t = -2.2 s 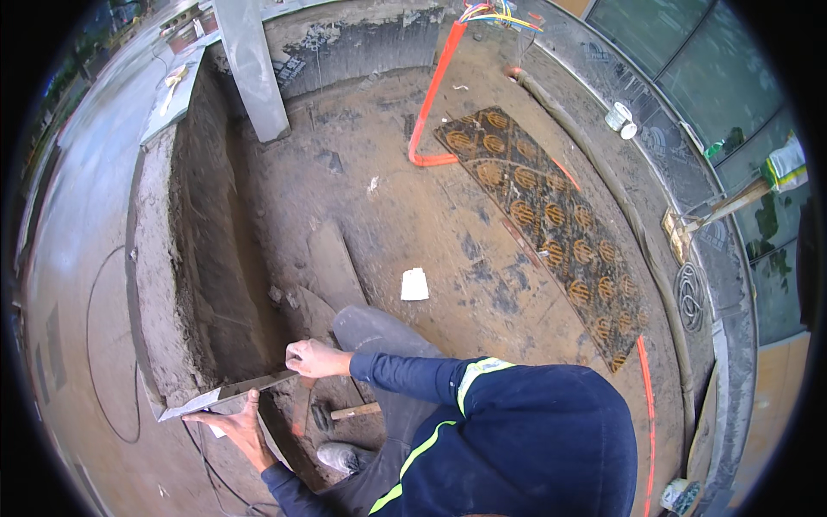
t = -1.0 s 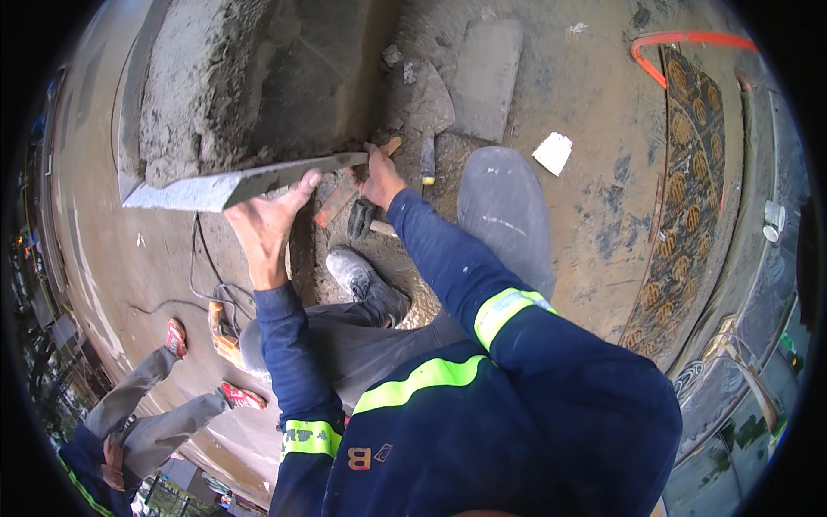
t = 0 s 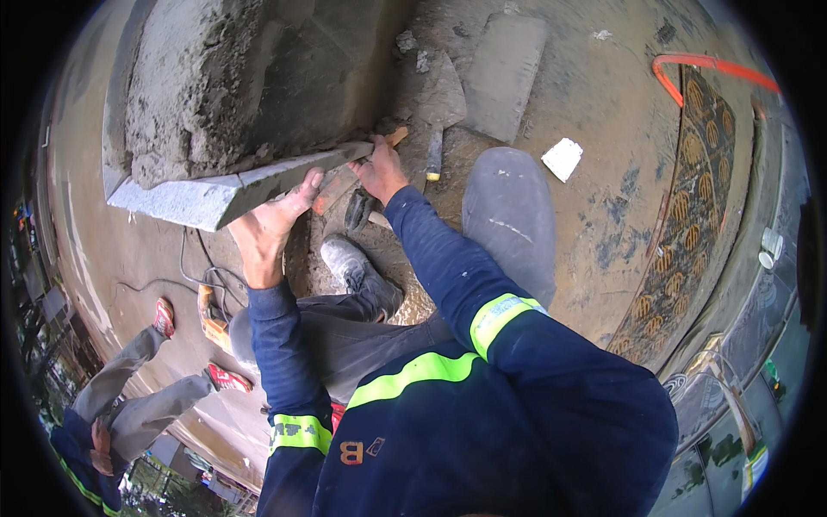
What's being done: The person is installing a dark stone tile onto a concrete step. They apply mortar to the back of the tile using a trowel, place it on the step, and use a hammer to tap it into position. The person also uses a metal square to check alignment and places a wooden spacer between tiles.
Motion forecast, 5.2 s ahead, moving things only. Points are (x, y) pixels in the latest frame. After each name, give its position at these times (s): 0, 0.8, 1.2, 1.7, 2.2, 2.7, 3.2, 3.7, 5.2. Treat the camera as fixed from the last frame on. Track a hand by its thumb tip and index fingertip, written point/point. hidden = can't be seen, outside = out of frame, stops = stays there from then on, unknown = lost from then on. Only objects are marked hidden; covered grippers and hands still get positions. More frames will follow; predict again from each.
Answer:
wooden-handled hammer: (376, 217) (376, 217) (386, 221) (396, 234) (444, 152) (435, 150) (429, 158) (434, 156) (508, 64)
dark stone tile: (246, 190) (249, 174) (245, 169) (247, 155) (244, 174) (244, 185) (243, 188) (244, 189) (262, 169)
left hand: (317, 178)/(272, 151) (317, 176)/(271, 153) (320, 168)/(245, 143) (314, 167)/(264, 149) (311, 173)/(275, 144) (308, 180)/(272, 148) (305, 183)/(275, 154) (304, 182)/(273, 156) (322, 190)/(285, 160)
right hand: (377, 135)/(362, 132) (412, 127)/(413, 138) (387, 231)/(394, 216) (376, 225)/(382, 221) (419, 133)/(429, 139) (411, 140)/(421, 143) (405, 143)/(415, 145) (407, 148)/(419, 143) (456, 93)/(460, 84)

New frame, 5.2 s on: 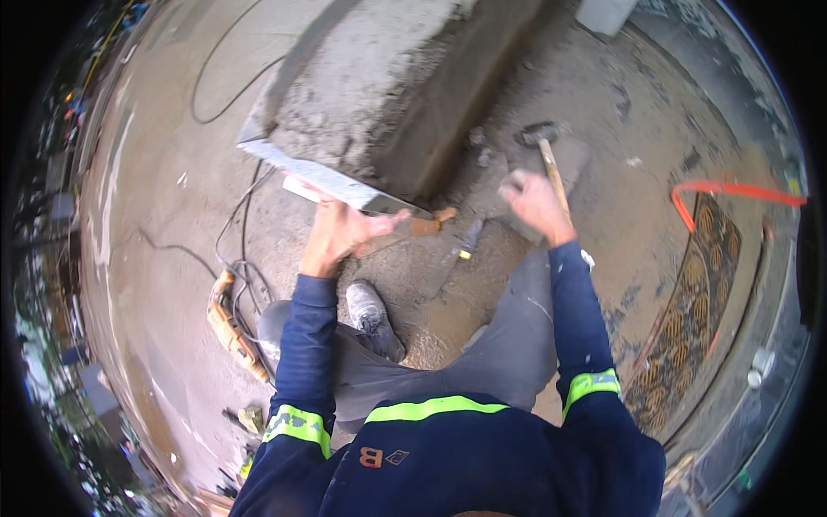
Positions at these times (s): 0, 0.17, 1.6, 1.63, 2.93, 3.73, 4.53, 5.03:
dark stone tile: (346, 190) (343, 182) (396, 154) (399, 155) (443, 188) (430, 178) (370, 166) (354, 177)
left hand: (387, 227)/(365, 192) (395, 221)/(358, 172) (316, 137)/(346, 129) (318, 139)/(346, 129) (328, 139)/(349, 128) (322, 136)/(343, 126) (320, 188)/(312, 147) (357, 203)/(306, 135)
right hand: (507, 187)/(510, 181) (455, 229)/(461, 221) (410, 197)/(435, 197) (415, 194)/(435, 192) (442, 225)/(461, 210) (424, 217)/(448, 202) (522, 173)/(528, 161) (554, 172)/(557, 164)

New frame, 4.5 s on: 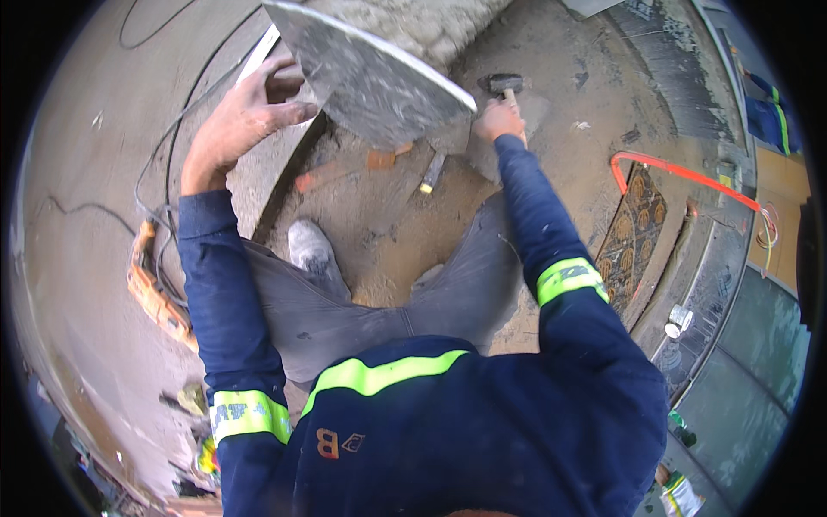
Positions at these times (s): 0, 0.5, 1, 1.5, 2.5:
wooden-handled hammer: (512, 106) (521, 113) (429, 213) (363, 167) (352, 178)
dark stone tile: (368, 84) (369, 89) (395, 69) (384, 82) (387, 79)
left hand: (305, 101)/(293, 55) (395, 115)/(302, 36) (440, 117)/(317, 24) (437, 118)/(330, 23) (432, 123)/(333, 24)
right hand: (485, 119)/(490, 109) (516, 124)/(518, 117) (494, 239)/(469, 209) (391, 201)/(404, 184) (382, 196)/(404, 182)

